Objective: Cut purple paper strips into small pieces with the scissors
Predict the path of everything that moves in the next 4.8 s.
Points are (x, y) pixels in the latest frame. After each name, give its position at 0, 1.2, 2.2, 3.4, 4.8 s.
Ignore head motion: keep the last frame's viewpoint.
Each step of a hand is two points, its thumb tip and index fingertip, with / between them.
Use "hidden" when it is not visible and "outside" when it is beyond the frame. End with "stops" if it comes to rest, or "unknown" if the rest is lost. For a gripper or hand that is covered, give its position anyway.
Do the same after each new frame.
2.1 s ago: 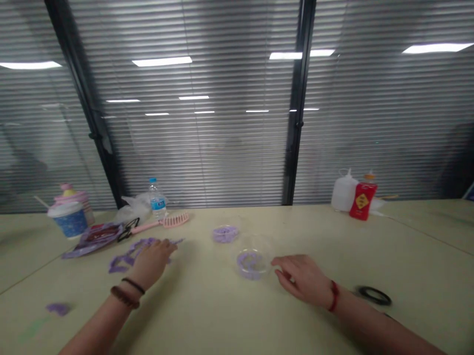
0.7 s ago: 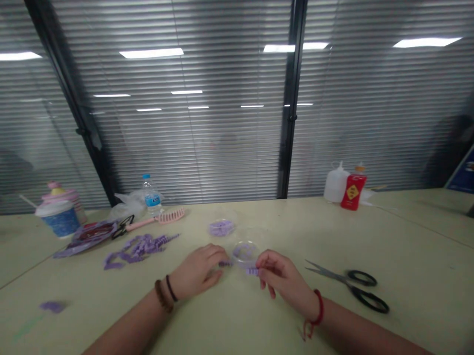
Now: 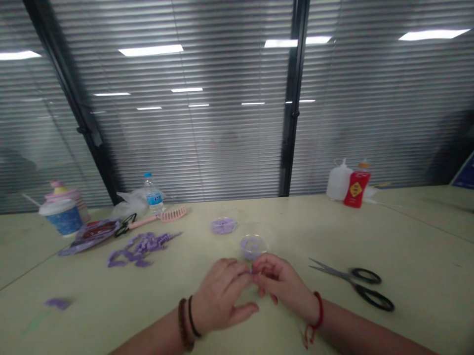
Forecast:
black-handled scissors: (353, 281) (353, 281) (353, 281) (354, 279) (272, 276)
purple paper strip: (251, 271) (250, 287) (248, 258) (241, 251) (239, 248)
left hand: (248, 295)/(248, 272) (251, 290)/(253, 284) (214, 271)/(211, 276) (241, 256)/(238, 267) (238, 248)/(236, 259)
right hand: (251, 279)/(254, 272) (250, 289)/(253, 279) (287, 243)/(284, 245) (368, 286)/(362, 286) (272, 308)/(265, 299)

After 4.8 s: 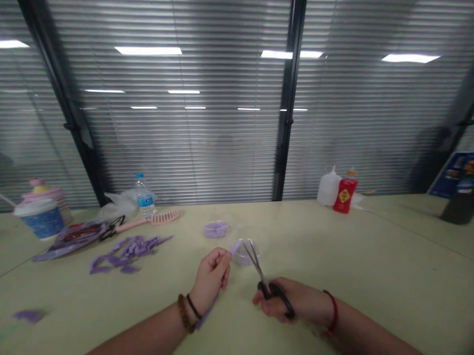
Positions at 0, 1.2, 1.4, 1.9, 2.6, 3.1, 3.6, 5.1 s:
black-handled scissors: (264, 281) (260, 280) (260, 280) (263, 273) (266, 267) (262, 274) (262, 271) (260, 277)
right hand: (264, 315)/(257, 305) (253, 291)/(260, 311) (253, 289)/(259, 311) (261, 272)/(265, 300) (261, 270)/(269, 292) (257, 276)/(264, 302) (258, 272)/(263, 297) (250, 283)/(263, 304)

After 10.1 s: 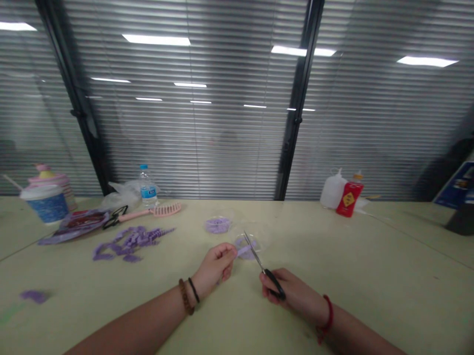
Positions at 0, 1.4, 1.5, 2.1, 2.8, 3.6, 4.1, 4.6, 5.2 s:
right hand: (257, 273)/(265, 297) (259, 271)/(264, 298) (259, 270)/(264, 297) (262, 264)/(266, 289) (257, 275)/(264, 299) (262, 267)/(266, 295) (258, 272)/(264, 299) (260, 268)/(269, 293) (253, 279)/(264, 299)

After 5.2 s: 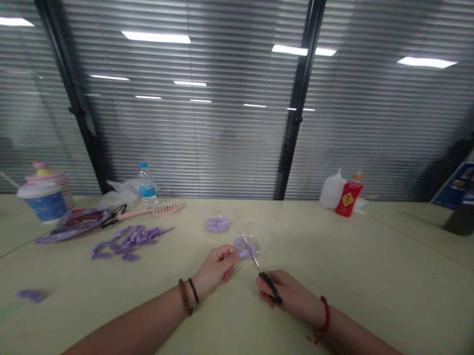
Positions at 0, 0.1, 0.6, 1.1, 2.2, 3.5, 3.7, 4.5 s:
black-handled scissors: (261, 272) (261, 272) (266, 261) (261, 272) (261, 272) (261, 272) (262, 269) (260, 274)
purple paper strip: (242, 253) (242, 253) (236, 245) (241, 251) stops
left hand: (241, 254)/(236, 262) (241, 254)/(237, 261) (234, 248)/(229, 256) (239, 252)/(235, 261) stops
right hand: (252, 278)/(263, 299) (254, 277)/(263, 298) (262, 262)/(264, 289) (257, 273)/(263, 300) (254, 275)/(263, 298) (257, 274)/(265, 301) (258, 270)/(265, 297) (252, 279)/(264, 303)

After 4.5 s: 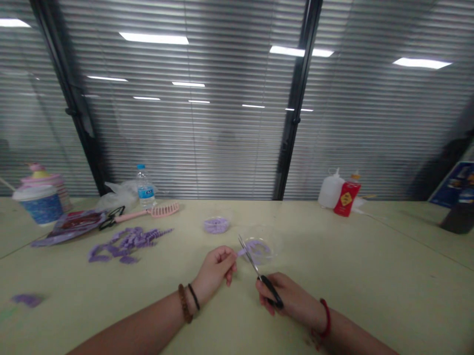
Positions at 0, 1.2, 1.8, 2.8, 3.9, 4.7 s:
black-handled scissors: (259, 275) (261, 274) (259, 270) (257, 278) (271, 256) (306, 228)
left hand: (238, 254)/(235, 262) (240, 254)/(236, 263) (240, 255)/(236, 263) (241, 256)/(238, 265) (238, 256)/(237, 263) (262, 251)/(263, 256)
right hand: (251, 281)/(263, 305) (255, 277)/(263, 305) (253, 275)/(264, 299) (249, 283)/(262, 308) (266, 256)/(275, 280) (302, 226)/(296, 243)

